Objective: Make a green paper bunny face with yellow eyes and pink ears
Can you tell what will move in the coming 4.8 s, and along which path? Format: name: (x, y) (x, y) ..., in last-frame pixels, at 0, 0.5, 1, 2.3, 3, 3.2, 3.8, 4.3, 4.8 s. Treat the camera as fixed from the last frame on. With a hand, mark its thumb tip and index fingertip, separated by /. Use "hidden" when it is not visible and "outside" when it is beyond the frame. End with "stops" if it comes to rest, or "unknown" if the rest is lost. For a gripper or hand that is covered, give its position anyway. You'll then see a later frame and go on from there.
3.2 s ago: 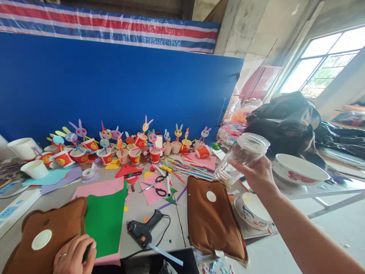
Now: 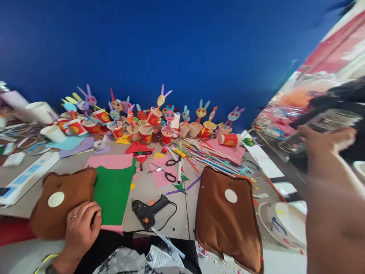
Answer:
black-handled scissors: (165, 169) (165, 169) (165, 169) (156, 169) (164, 164) (171, 163) (176, 170) stops
green paper circle: hidden hidden hidden (129, 167) (132, 166) (133, 165) (135, 164) (141, 165) (136, 155)
green paper circle: hidden hidden hidden hidden hidden hidden (134, 166) (143, 166) (153, 159)
white marker with black cap: (179, 170) (179, 170) (179, 170) (179, 170) (167, 151) (170, 152) stops
left hand: (98, 211)/(99, 210) (105, 206)/(104, 211) (131, 166)/(133, 168) (128, 169)/(133, 168) (129, 171)/(132, 169) (126, 169)/(129, 169) (133, 160)/(135, 162) (142, 166)/(138, 165) (134, 156)/(133, 155)

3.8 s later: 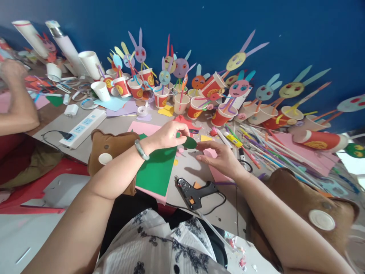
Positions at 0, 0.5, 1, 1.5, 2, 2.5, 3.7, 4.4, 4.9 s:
green paper circle: (189, 142) (195, 144) (189, 132) (172, 129) (174, 135) (171, 134) stops
green paper circle: (190, 144) (200, 147) (211, 142) (198, 159) (197, 158) (196, 161) (196, 164) (194, 172) (194, 172)
small yellow paper oval: (176, 162) (176, 162) (176, 162) (176, 162) (176, 162) (176, 162) hidden (191, 158) (192, 158)
left hand: (185, 137)/(188, 139) (195, 146)/(191, 144) (184, 132)/(183, 131) (169, 127)/(173, 122) (174, 141)/(180, 131) (174, 138)/(177, 138) (177, 161)/(174, 161) (190, 158)/(187, 158) (192, 155)/(186, 158)
right hand: (195, 155)/(195, 147) (201, 145)/(209, 153) (211, 139)/(209, 145) (195, 158)/(203, 159) (196, 159)/(198, 156) (195, 162)/(197, 156) (194, 165)/(198, 160) (190, 157)/(192, 160) (195, 157)/(196, 160)

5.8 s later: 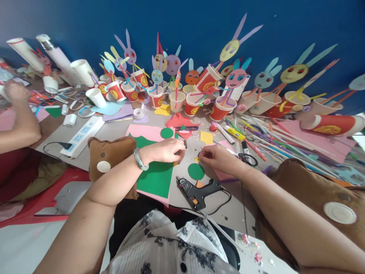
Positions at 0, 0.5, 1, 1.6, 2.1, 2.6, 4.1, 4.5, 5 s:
small yellow paper oval: (197, 159) (198, 159) (198, 159) (197, 159) (197, 158) (205, 145) (196, 163) (196, 163) (202, 163)
small yellow paper oval: (176, 163) (178, 161) (180, 160) (191, 159) (194, 159) (198, 160) hidden hidden (196, 161)
left hand: (179, 158)/(178, 161) (175, 161)/(175, 162) (179, 154)/(177, 158) (190, 154)/(189, 155) (192, 156)/(191, 157) (193, 161)/(194, 160) (187, 158)/(185, 161) (187, 161)/(187, 164) (187, 161)/(190, 162)
right hand: (201, 158)/(203, 162) (201, 157)/(203, 161) (202, 158)/(204, 162) (201, 157)/(203, 161) (202, 157)/(204, 161) (208, 145)/(208, 147) (194, 158)/(192, 162) (194, 159)/(193, 161) (203, 158)/(198, 159)

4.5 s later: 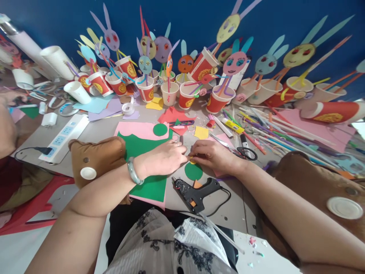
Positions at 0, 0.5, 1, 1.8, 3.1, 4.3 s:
small yellow paper oval: hidden (193, 160) (193, 159) (192, 159) (192, 159) (186, 151)
left hand: (183, 160)/(183, 162) (182, 160)/(186, 161) (183, 160)/(185, 161) (181, 159)/(184, 160) (180, 161)/(184, 161) (176, 154)/(177, 156)
right hand: (190, 157)/(189, 159) (200, 155)/(195, 156) (200, 154)/(199, 158) (198, 155)/(199, 157) (197, 152)/(199, 155) (193, 156)/(187, 155)

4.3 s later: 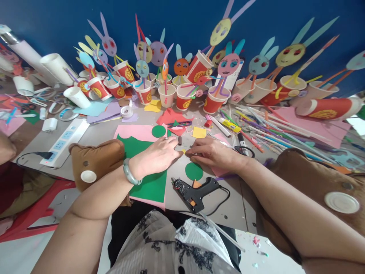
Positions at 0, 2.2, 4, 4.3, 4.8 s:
black-handled scissors: (240, 149) hidden (231, 146) (225, 141) (201, 143)
small yellow paper oval: (184, 151) hidden (185, 136) (186, 138) (184, 134)
left hand: (175, 155)/(175, 156) (184, 148)/(185, 146) (186, 133)/(182, 138) (187, 135)/(182, 138) (184, 132)/(179, 133)
right hand: (191, 156)/(186, 156) (215, 157)/(219, 162) (240, 148)/(242, 149) (225, 140)/(232, 143) (190, 152)/(205, 149)

